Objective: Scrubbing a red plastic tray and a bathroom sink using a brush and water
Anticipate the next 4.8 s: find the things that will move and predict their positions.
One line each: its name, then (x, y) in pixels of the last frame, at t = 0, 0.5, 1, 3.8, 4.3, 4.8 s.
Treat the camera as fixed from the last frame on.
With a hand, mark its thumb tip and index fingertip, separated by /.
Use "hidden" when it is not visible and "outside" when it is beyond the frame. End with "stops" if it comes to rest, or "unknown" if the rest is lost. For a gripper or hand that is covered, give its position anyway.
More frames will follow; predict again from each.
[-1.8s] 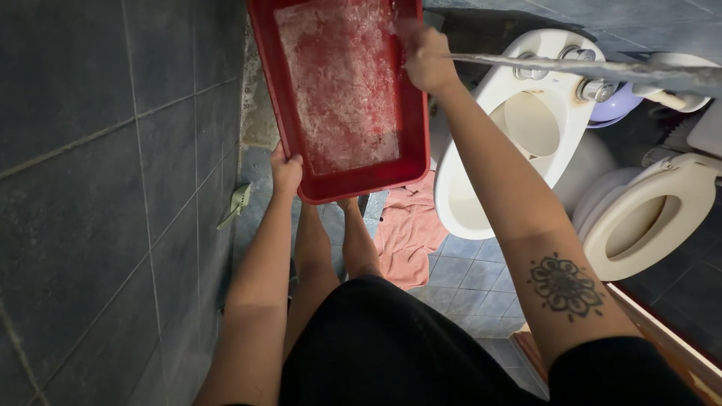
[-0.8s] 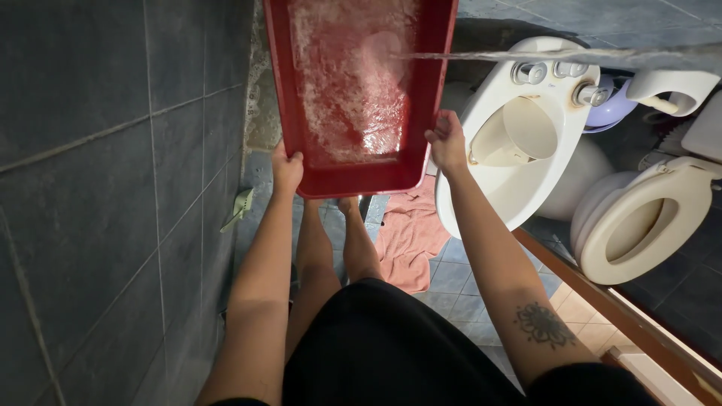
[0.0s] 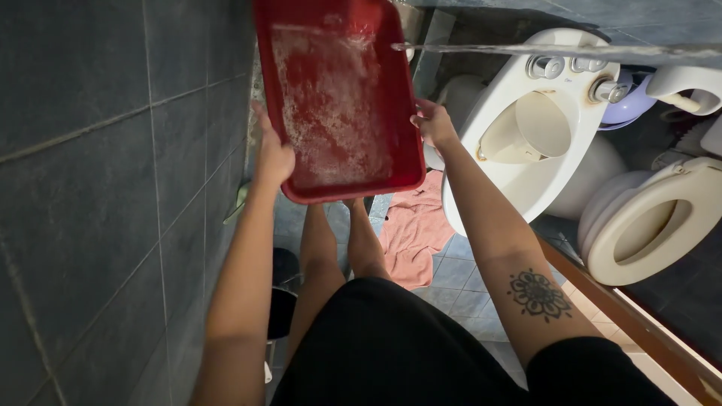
red plastic tray: (341, 96) (343, 97) (349, 105) (338, 199) (343, 243) (347, 273)
left hand: (286, 145)/(255, 97) (281, 19)/(283, 41) unknown
right hand: (405, 116)/(407, 99) (408, 106)/(395, 113) (429, 98)/(424, 98) (599, 162)/(492, 155) (349, 257)/(337, 213) (334, 320)/(329, 261)

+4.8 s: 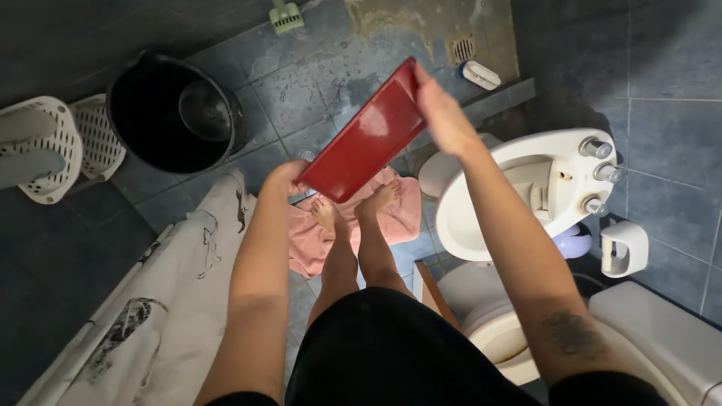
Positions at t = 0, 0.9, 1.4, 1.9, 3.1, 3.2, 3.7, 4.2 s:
red plastic tray: (364, 133) (372, 128) (385, 110) (380, 139) (384, 114) (379, 120) (323, 126) (296, 126)
light green litter scoop: (284, 15) (284, 15) (284, 15) (284, 15) (286, 181) (283, 182) (259, 158) (289, 150)
left hand: (312, 171)/(312, 171) (337, 184)/(333, 169) (301, 89)/(299, 70) (273, 16)/(273, 1) (286, 216)/(283, 218) (284, 223)/(280, 224) (266, 207)/(261, 205) (294, 196)/(287, 175)
right hand: (440, 76)/(427, 66) (409, 120)/(419, 121) (422, 175)/(428, 176) (411, 194)/(414, 200) (409, 155)/(416, 165) (405, 179)/(407, 190) (368, 174)/(374, 177) (358, 178)/(363, 173)

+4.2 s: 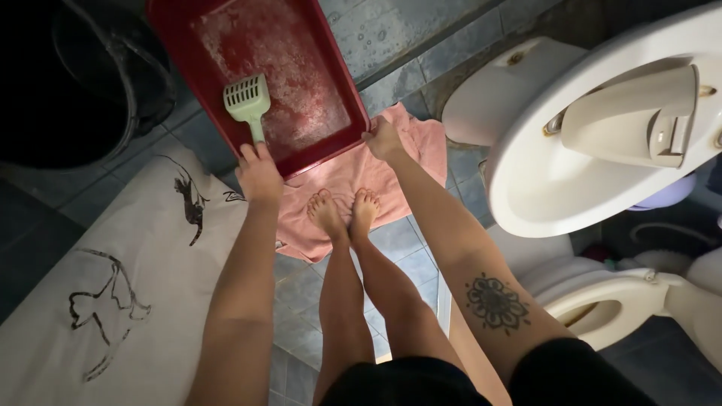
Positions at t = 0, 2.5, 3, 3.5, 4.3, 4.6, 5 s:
red plastic tray: (262, 65) outside stops
light green litter scoop: (249, 107) (244, 317) stops
left hand: (276, 173)/(259, 145) outside unknown

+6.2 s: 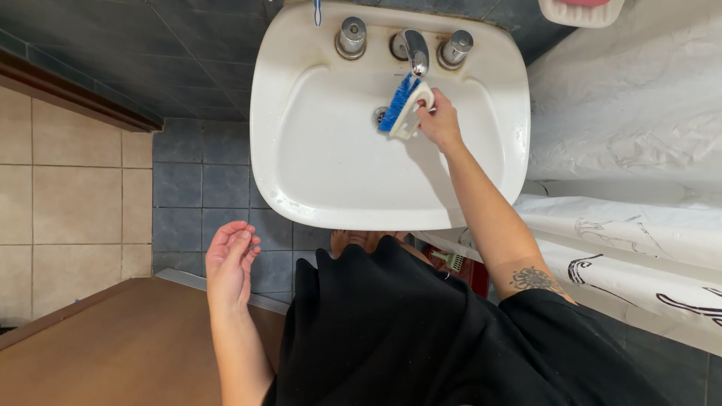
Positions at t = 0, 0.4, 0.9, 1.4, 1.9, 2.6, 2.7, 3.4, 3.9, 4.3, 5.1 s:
right hand: (420, 109)/(416, 105) (422, 105)/(422, 106) (415, 112)/(420, 107) (414, 108)/(421, 107) (403, 114)/(420, 112) stops

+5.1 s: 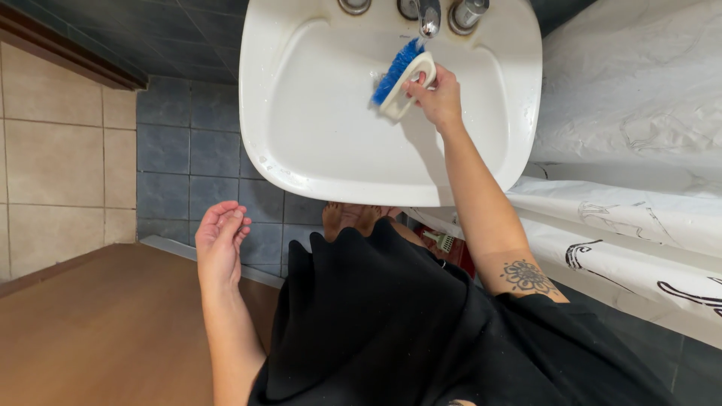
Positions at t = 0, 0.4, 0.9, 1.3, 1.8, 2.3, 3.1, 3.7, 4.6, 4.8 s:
white scrub brush with blue bristles: (404, 80) (436, 82) (473, 100) (471, 112) (443, 101) (405, 83) (421, 66) (404, 78) (384, 110) (390, 110)
left hand: (238, 212)/(235, 206) (235, 216)/(231, 209) (242, 217)/(236, 209) (243, 220)/(237, 213) (241, 225)/(235, 219) (244, 228)/(238, 221) (242, 230)/(236, 221) (239, 232)/(232, 223) (234, 241)/(231, 237) (231, 239)/(231, 236)
right hand: (406, 84)/(423, 85) (426, 99)/(446, 106) (470, 116)/(481, 121) (459, 128)/(470, 134) (448, 125)/(456, 133) (410, 80)/(424, 85) (420, 76)/(430, 74) (406, 86)/(420, 85) (375, 120)/(390, 102) (377, 122)/(396, 106)

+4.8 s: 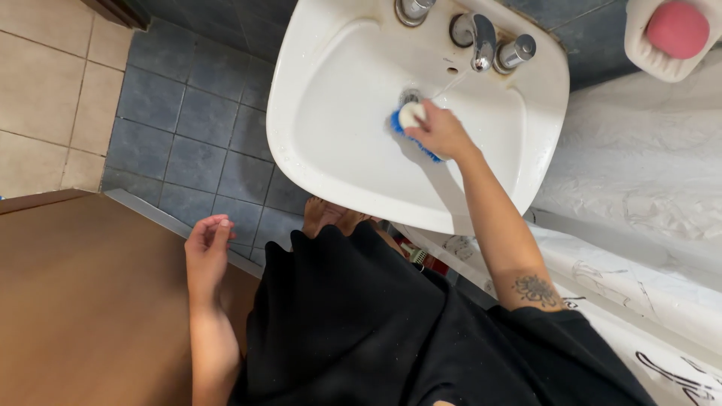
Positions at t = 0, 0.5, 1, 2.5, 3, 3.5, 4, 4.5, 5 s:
white scrub brush with blue bristles: (415, 126) (415, 148) (433, 100) (439, 88) (430, 127) (450, 95) (452, 100) (449, 117) (501, 142)
chrome tap knob: (516, 52) (516, 52) (516, 52) (516, 52) (516, 52) (516, 52) (516, 52) (513, 52) (500, 49)
left hand: (227, 222)/(227, 218) (240, 222)/(240, 219) (248, 216)/(245, 210) (252, 210)/(249, 204) (259, 201)/(255, 192) (257, 197)/(253, 189) (418, 90)/(411, 87) (543, 73)/(519, 44) (510, 62)/(519, 32)
right hand: (400, 135)/(421, 123) (401, 142)/(422, 128) (431, 100)/(443, 99) (432, 89)/(443, 98) (428, 124)/(440, 120) (437, 103)/(448, 105) (441, 105)/(453, 105) (444, 114)/(455, 119) (485, 152)/(491, 164)

